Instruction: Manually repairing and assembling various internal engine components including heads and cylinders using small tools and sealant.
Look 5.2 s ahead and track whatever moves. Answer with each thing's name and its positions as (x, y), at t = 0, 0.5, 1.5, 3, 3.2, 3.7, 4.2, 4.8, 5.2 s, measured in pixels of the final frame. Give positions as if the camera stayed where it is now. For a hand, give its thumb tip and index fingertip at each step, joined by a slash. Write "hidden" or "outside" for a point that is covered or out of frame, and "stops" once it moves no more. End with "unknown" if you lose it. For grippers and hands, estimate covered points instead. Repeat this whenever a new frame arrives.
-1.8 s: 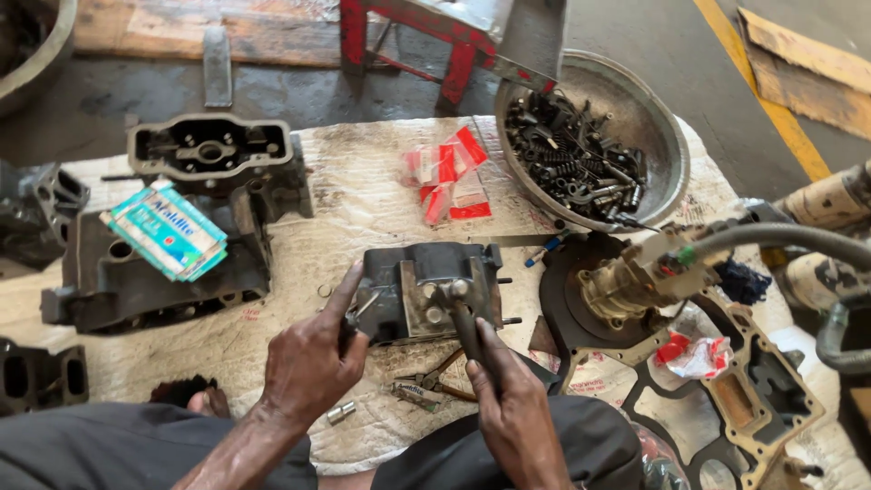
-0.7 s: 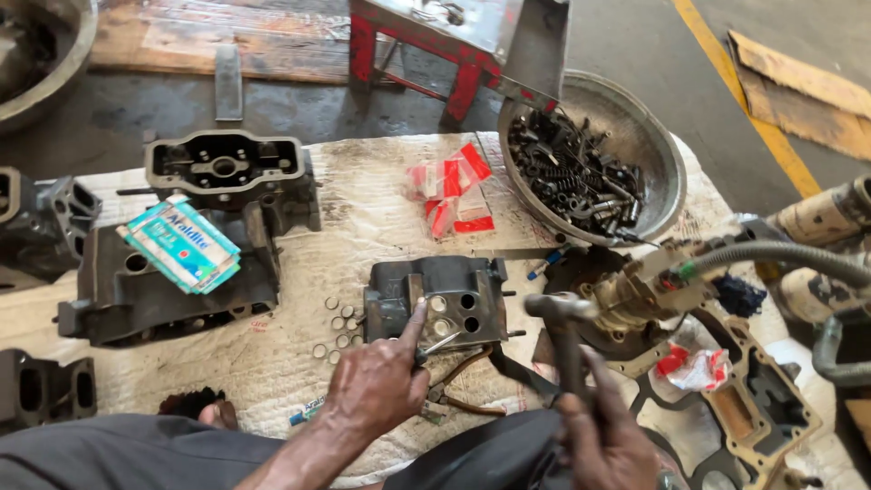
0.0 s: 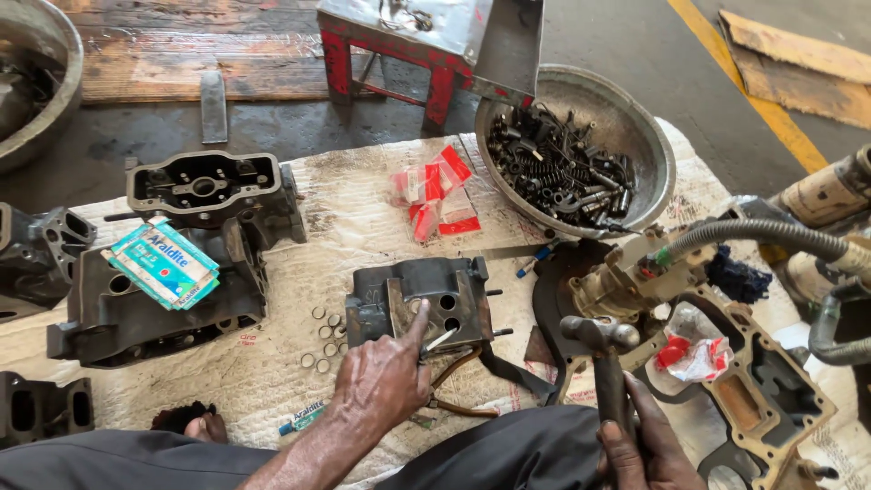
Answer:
ball-peen hammer with dark handle: (610, 385) (532, 349) (445, 336) hidden hidden hidden hidden hidden hidden
small black-handled screwdriver: (426, 350) (414, 359) (409, 368) (323, 300) (208, 285) (191, 278) (193, 281) (194, 300) (204, 290)
left hand: (415, 368)/(415, 298) (402, 382)/(400, 308) (392, 389)/(391, 311) (303, 391)/(305, 374) (315, 390)/(317, 369) (317, 402)/(313, 362) (316, 388)/(308, 368) (320, 388)/(314, 376) (198, 330)/(199, 326)
right hand: (610, 425)/(634, 381) (540, 384)/(559, 334) (459, 359)/(469, 317) (332, 311)/(346, 284) (220, 295)/(236, 274) (195, 276)/(206, 269) (201, 278)/(209, 270) (203, 292)/(212, 291) (219, 278)/(224, 280)

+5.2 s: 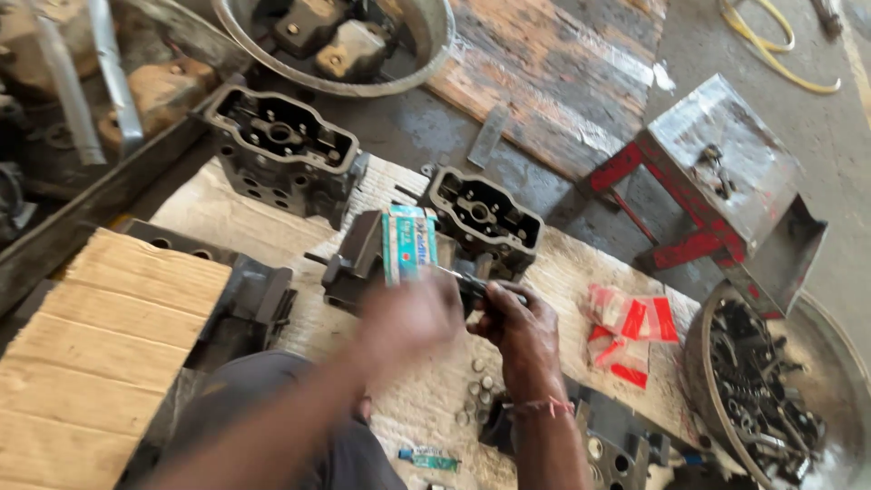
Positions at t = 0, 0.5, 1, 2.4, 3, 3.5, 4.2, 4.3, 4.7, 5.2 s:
small black-handled screwdriver: (472, 284) (466, 286) (447, 290) (678, 444) (662, 428) (648, 430) (653, 421) (647, 417) (657, 428) (644, 433)
small round metal core plug: hidden (430, 209) (437, 215) (542, 325) (542, 331) stops
left hand: (439, 308)/(435, 302) (430, 194)/(423, 188) (434, 200)/(428, 193) (536, 331)/(532, 323) (539, 336)/(535, 328) stops
right hand: (495, 286)/(488, 286) (481, 289)/(478, 288) (469, 297)/(463, 299) (683, 453)/(693, 442) (660, 437)/(669, 420) (646, 438)/(653, 423) (647, 419)/(659, 414) (646, 418)/(656, 412) (655, 427)/(663, 417) (643, 436)/(647, 425)

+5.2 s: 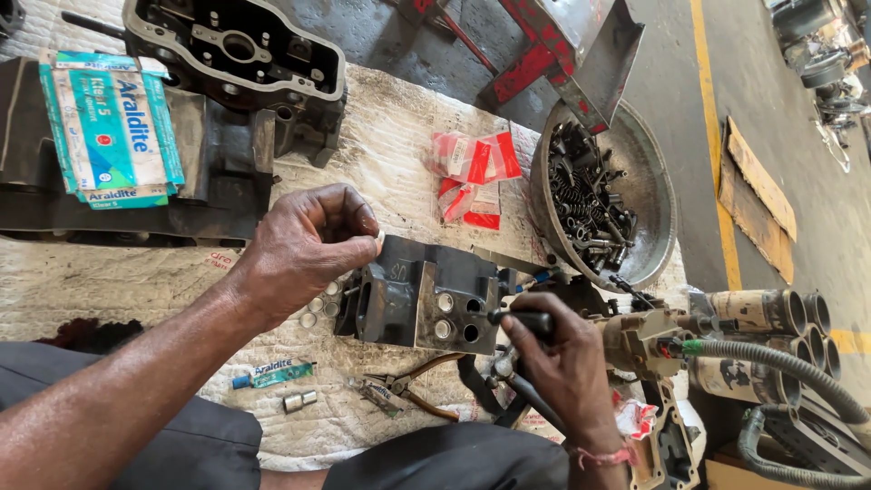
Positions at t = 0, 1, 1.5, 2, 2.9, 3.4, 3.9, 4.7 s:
small black-handled screwdriver: (508, 318) (522, 316) (551, 330) (296, 234) (221, 207) (228, 201) (191, 227) (243, 181)
small round metal core plug: (380, 238) (379, 242) (385, 257) outside (76, 117) (54, 120) (64, 128) (114, 136)
left hand: (376, 248)/(370, 238) (374, 253)/(371, 245) (379, 266)/(370, 258) outside (84, 125)/(62, 117) (64, 132)/(39, 120) (69, 136)/(40, 123) (113, 150)/(81, 138)
right hand: (506, 323)/(510, 310) (528, 315)/(531, 306) (555, 340)/(558, 325) (324, 250)/(331, 232) (236, 223)/(246, 207) (245, 214)/(254, 204) (215, 239)/(217, 229) (265, 209)/(274, 176)

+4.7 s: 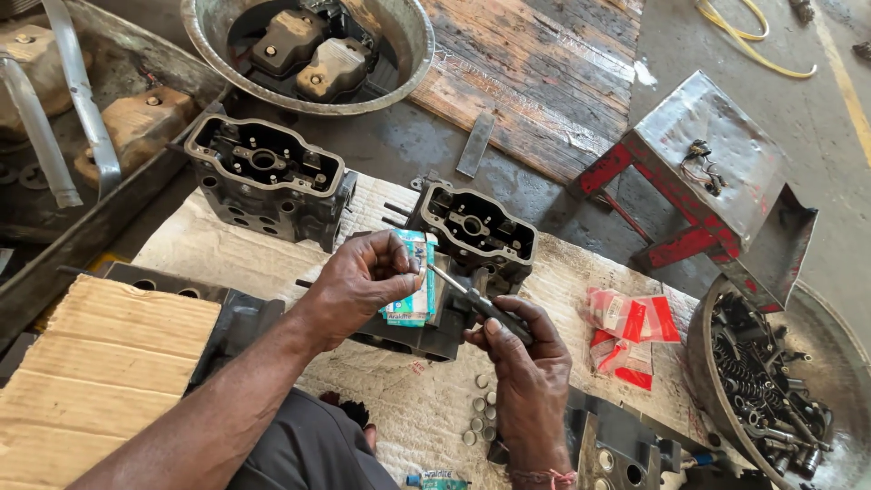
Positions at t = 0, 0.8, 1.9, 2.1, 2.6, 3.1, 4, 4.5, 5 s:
small black-handled screwdriver: (480, 304) (493, 316) (489, 308) (485, 287) (495, 279) (497, 276) (435, 309) (474, 298) (471, 295)
small round metal core plug: (419, 272) (432, 291) (434, 286) (457, 287) (489, 312) (447, 278) (388, 259) (405, 260) (414, 255)
left hand: (417, 280)/(404, 273) (428, 303)/(405, 292) (430, 310)/(404, 299) (450, 314)/(419, 306) (465, 331)/(443, 310) (448, 305)/(432, 287) (390, 265)/(376, 254) (404, 271)/(393, 258) (414, 270)/(398, 245)
right hand: (494, 324)/(498, 301) (509, 337)/(516, 312) (497, 331)/(497, 311) (495, 325)/(490, 306) (497, 323)/(494, 301) (488, 323)/(486, 292) (447, 318)/(443, 313) (494, 324)/(489, 302) (477, 328)/(481, 303)

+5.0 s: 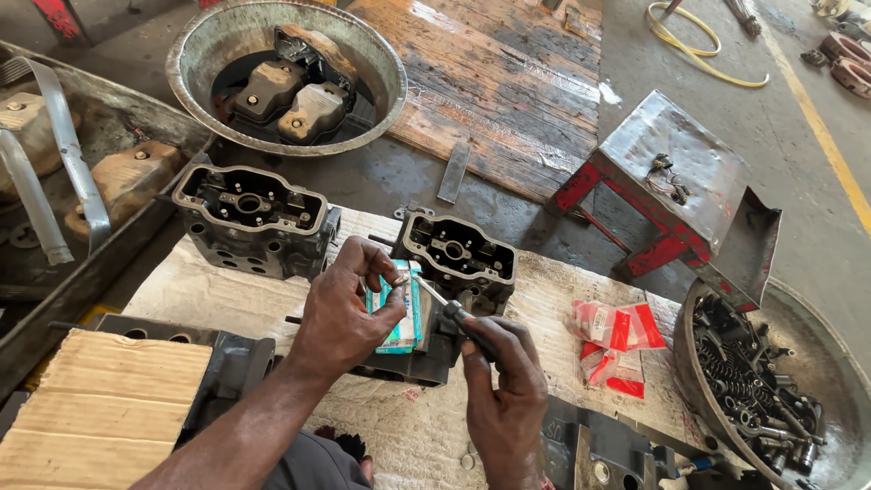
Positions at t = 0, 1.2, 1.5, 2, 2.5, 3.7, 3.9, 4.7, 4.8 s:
small black-handled screwdriver: (457, 313) (457, 303) (452, 314) (447, 316) (449, 337) (455, 318) (452, 326) (459, 315) (455, 322)
small round metal core plug: (401, 279) (404, 267) (389, 261) (391, 262) (383, 276) (401, 282) stops
left hand: (402, 293)/(385, 271) (401, 281)/(377, 268) (382, 273)/(360, 260) (382, 264)/(372, 266) (384, 279)/(364, 275) (389, 279)/(387, 280) stops
right hand: (465, 344)/(467, 320) (473, 338)/(479, 312) (464, 342)/(468, 316) (460, 345)/(462, 321) (463, 339)/(457, 336) (476, 349)/(477, 323) (474, 355)/(473, 329) (483, 347)/(483, 323) (484, 353)/(484, 329)

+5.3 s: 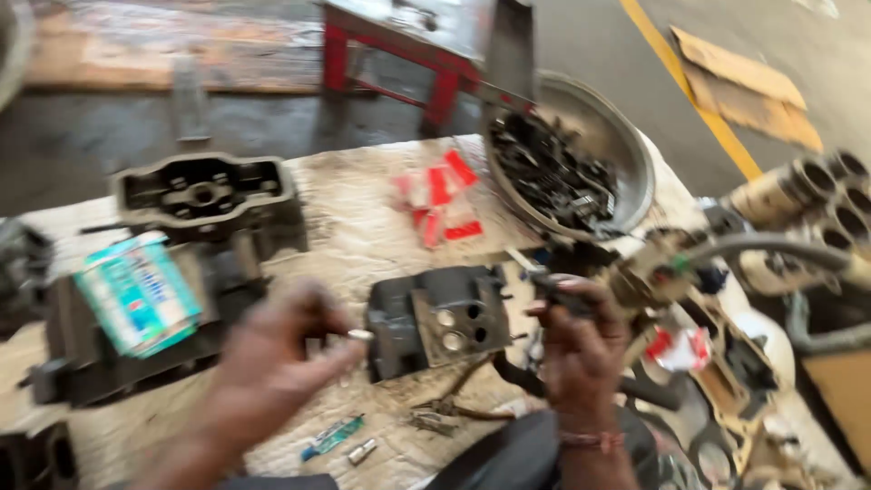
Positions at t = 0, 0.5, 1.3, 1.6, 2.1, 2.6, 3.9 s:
ball-peen hammer with dark handle: (634, 387) (634, 387) (634, 387) (634, 387) (634, 387) (579, 367) (521, 348)
small black-handled screwdriver: (546, 283) (608, 321) (619, 326) (620, 327) (616, 324) (383, 320) (334, 298)
small round metal core plug: (359, 335) hidden hidden hidden hidden (484, 308) hidden
left hand: (356, 341)/(338, 321) (501, 317)/(499, 315) (472, 347)/(489, 330) (485, 360)/(497, 334) (482, 376)/(494, 333) (408, 323)/(418, 323) (350, 298)/(354, 284)
right hand: (556, 319)/(561, 296) (623, 348)/(632, 328) (631, 351)/(642, 334) (632, 352)/(642, 335) (620, 351)/(629, 332) (563, 379)/(570, 335) (494, 368)/(503, 322)

